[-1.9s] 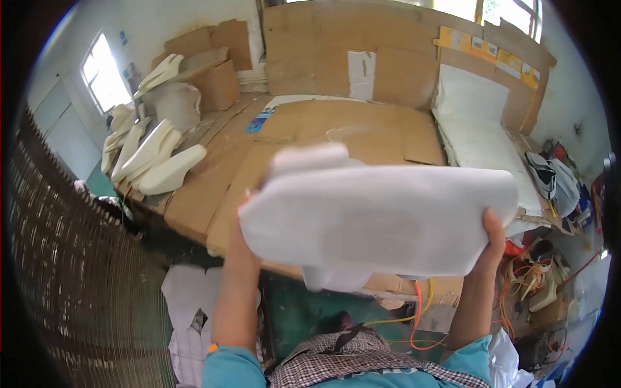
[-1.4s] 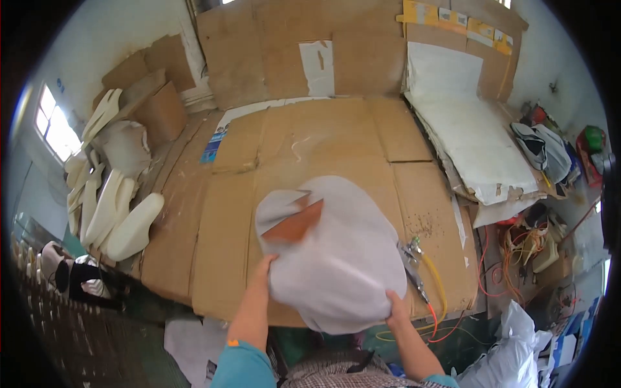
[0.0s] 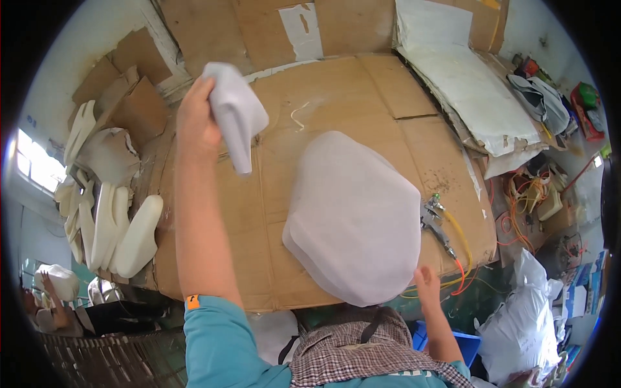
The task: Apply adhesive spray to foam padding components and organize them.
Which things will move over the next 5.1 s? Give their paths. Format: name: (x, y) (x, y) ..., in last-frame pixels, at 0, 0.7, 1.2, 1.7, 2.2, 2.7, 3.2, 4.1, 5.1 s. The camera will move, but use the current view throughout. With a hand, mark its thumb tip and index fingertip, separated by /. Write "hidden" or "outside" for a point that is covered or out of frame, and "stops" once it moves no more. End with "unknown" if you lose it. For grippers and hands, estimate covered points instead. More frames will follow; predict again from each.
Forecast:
metal spray gun: (434, 223) (434, 223) (434, 223) (433, 218) (497, 247) (506, 323) (512, 362) (511, 360) (515, 345)
white padding sheet: (236, 112) (353, 226) (345, 191) (352, 191) (355, 214) stops
left hand: (217, 82)/(226, 74) (297, 233)/(301, 227) (269, 187)/(262, 184) (358, 239)/(359, 233) (379, 256)/(370, 237) (394, 266)/(381, 248) (308, 335)/(298, 329) (323, 331)/(320, 328) (354, 275)/(345, 273)
right hand: (412, 272)/(415, 263) (418, 202)/(413, 198) (416, 167)/(410, 166) (439, 241)/(438, 218) (489, 261)/(492, 237) (497, 330)/(499, 299) (504, 362)/(512, 332) (500, 361)/(507, 333) (509, 346)/(514, 318)

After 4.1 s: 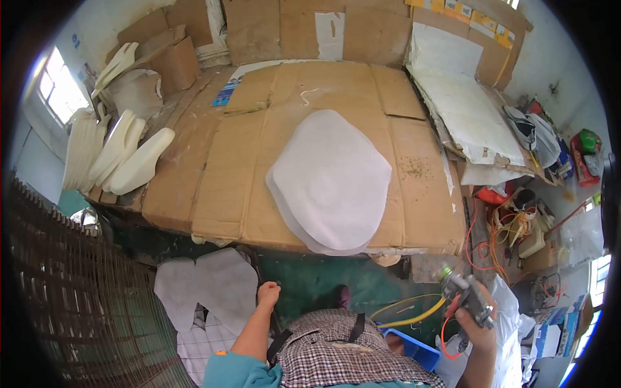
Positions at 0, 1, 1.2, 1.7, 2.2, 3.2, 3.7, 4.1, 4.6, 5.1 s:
metal spray gun: (470, 298) (473, 284) (474, 279) (481, 273) (475, 266) (476, 267) (477, 284) (467, 302) (478, 292) (473, 273)
white padding sheet: (331, 179) (331, 179) (331, 179) (331, 181) (328, 181) (208, 256) (198, 267) (201, 256) (199, 256) (207, 249)
left hand: (277, 289)/(275, 286) (317, 229)/(309, 226) (313, 226)/(306, 226) (313, 231)/(307, 236) (313, 233)/(311, 240) (149, 264)/(160, 248) (141, 271)/(146, 249) (140, 261)/(152, 242) (147, 252)/(160, 233) (151, 253)/(162, 235)
right hand: (458, 313)/(464, 284) (467, 297)/(471, 270) (466, 299)/(470, 271) (471, 291)/(476, 266) (466, 282)/(467, 266) (469, 283)/(468, 270) (467, 304)/(470, 279) (461, 316)/(465, 290) (470, 305)/(475, 282) (461, 291)/(465, 275)

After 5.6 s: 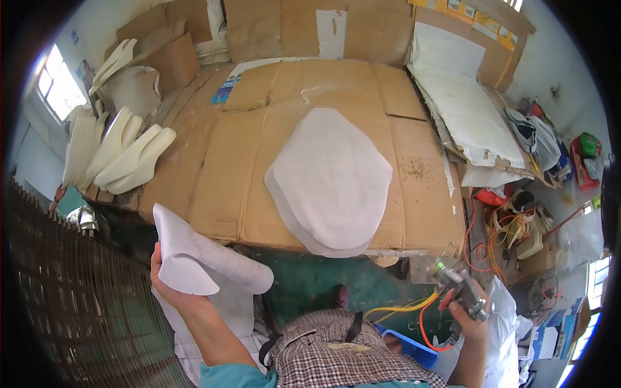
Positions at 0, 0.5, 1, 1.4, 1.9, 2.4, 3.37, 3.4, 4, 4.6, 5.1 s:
metal spray gun: (463, 289) (473, 290) (473, 247) (404, 179) (404, 189) stops
white padding sheet: (206, 257) (208, 252) (211, 264) (234, 267) (285, 318) (213, 360) (191, 356) stops
white padding sheet: (332, 178) (332, 178) (332, 178) (332, 178) (332, 178) (332, 178) (331, 178) (331, 179) (328, 194) (297, 263) (222, 356)
left hand: (157, 247)/(167, 232) (157, 244)/(169, 227) (164, 257)/(172, 238) (181, 284)/(174, 267) (235, 380)/(230, 370) outside (316, 271)/(316, 264) (321, 267)/(321, 260) (325, 264)/(318, 258) (282, 331)/(276, 323) outside
right hand: (453, 302)/(458, 279) (462, 302)/(468, 282) (464, 256)/(465, 235) (380, 206)/(377, 195) (292, 270)/(282, 267) (202, 336)/(198, 329) (325, 232)/(332, 229) (324, 232)/(331, 229) (318, 218)/(324, 218) (320, 198)/(321, 199) (199, 324)/(200, 324)

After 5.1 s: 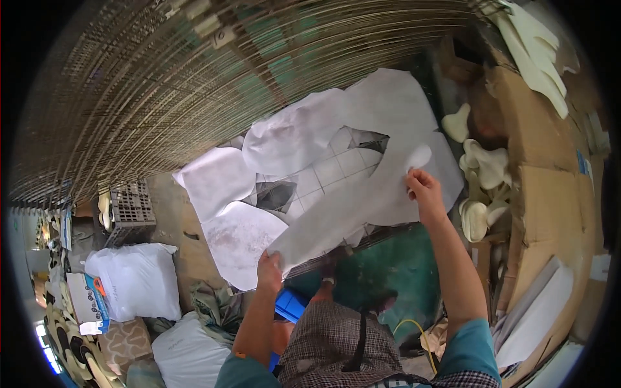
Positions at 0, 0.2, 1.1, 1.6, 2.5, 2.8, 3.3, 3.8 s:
metal spray gun: (507, 371) (507, 371) (507, 371) (507, 371) (505, 384) outside outside outside
white padding sheet: (349, 209) (331, 192) (351, 188) stops
wire grid rack: hidden hidden hidden (361, 138) (442, 235) stops
left hand: (279, 253)/(280, 245) (279, 249)/(279, 243) (165, 105)/(173, 85) (255, 222)/(262, 220) (492, 331)/(504, 323) (467, 316)/(473, 310) (400, 277)/(400, 278) (428, 289)/(430, 286)
right hand: (408, 179)/(408, 181) (380, 171)/(380, 172) (447, 291)/(448, 287) (501, 347)/(504, 342) outside/(504, 387) outside outside outside

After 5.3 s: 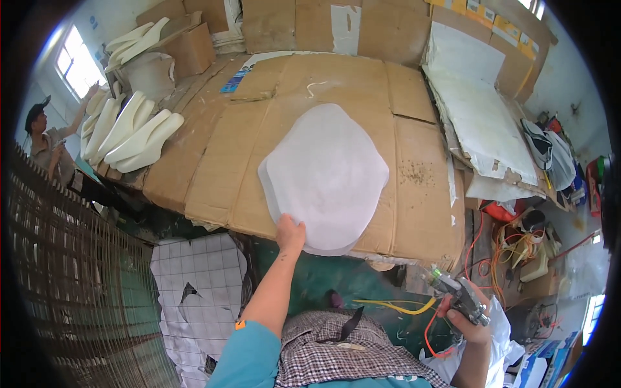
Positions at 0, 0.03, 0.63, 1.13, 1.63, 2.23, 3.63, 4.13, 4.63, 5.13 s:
metal spray gun: (461, 296) (461, 293) (478, 290) (480, 278) (463, 300) (454, 317) (467, 271) (462, 300) (474, 297) (456, 225)
white padding sheet: (327, 177) (328, 177) (328, 177) (328, 177) (221, 246) (187, 288) (197, 285) (204, 280) (212, 277) (208, 283)
left hand: (300, 223)/(292, 221) (300, 223)/(291, 222) (299, 224)/(294, 225) (314, 229)/(310, 225) (161, 228)/(170, 211) (160, 293)/(168, 275) (138, 271)/(150, 250) (139, 265)/(153, 246) (146, 263)/(158, 244) (148, 268)/(165, 247)
right hand: (451, 311)/(458, 279) (449, 308)/(457, 276) (466, 308)/(476, 277) (468, 297)/(475, 273) (456, 316)/(462, 285) (445, 334)/(452, 304) (453, 288)/(458, 269) (452, 315)/(457, 286) (467, 310)/(474, 286) (447, 234)/(453, 213)

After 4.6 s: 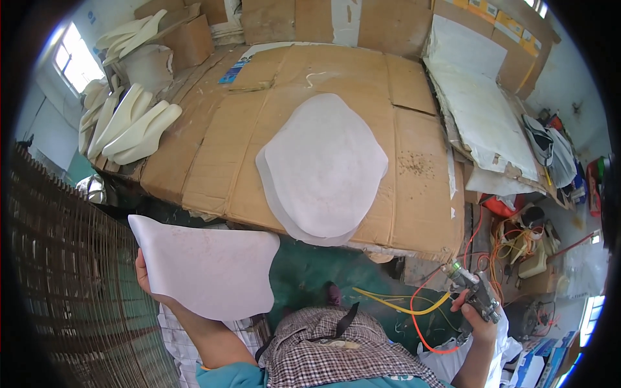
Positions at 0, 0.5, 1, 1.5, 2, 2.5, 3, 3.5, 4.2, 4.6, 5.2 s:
metal spray gun: (475, 290) (457, 217) (394, 194) (394, 194) (394, 194) (394, 194) (394, 194) (394, 194) (394, 194) hidden hidden
white padding sheet: (209, 268) (205, 274) (211, 308) (200, 277) (169, 261) stops
white padding sheet: (326, 165) (326, 165) (326, 165) (326, 165) (326, 165) (326, 165) (326, 165) (311, 198) (234, 294) (216, 279) (217, 258)
left hand: (142, 253)/(154, 234) (143, 258)/(160, 236) (140, 314)/(146, 296) (151, 316)/(151, 310) (171, 314)/(170, 316) (265, 259)/(264, 251) (311, 247)/(300, 237) (284, 256)/(280, 245) (233, 348)/(234, 341) (220, 319)/(219, 313) (240, 308)/(237, 310)
right hand: (468, 303)/(475, 279) (447, 225)/(454, 205) (274, 266)/(268, 270) (205, 236)/(202, 228) (199, 244)/(196, 234) (307, 221)/(311, 214) (303, 213)/(308, 212) (333, 162)/(343, 151) (225, 248)/(224, 246) (192, 228)/(192, 227) (247, 255)/(246, 252)

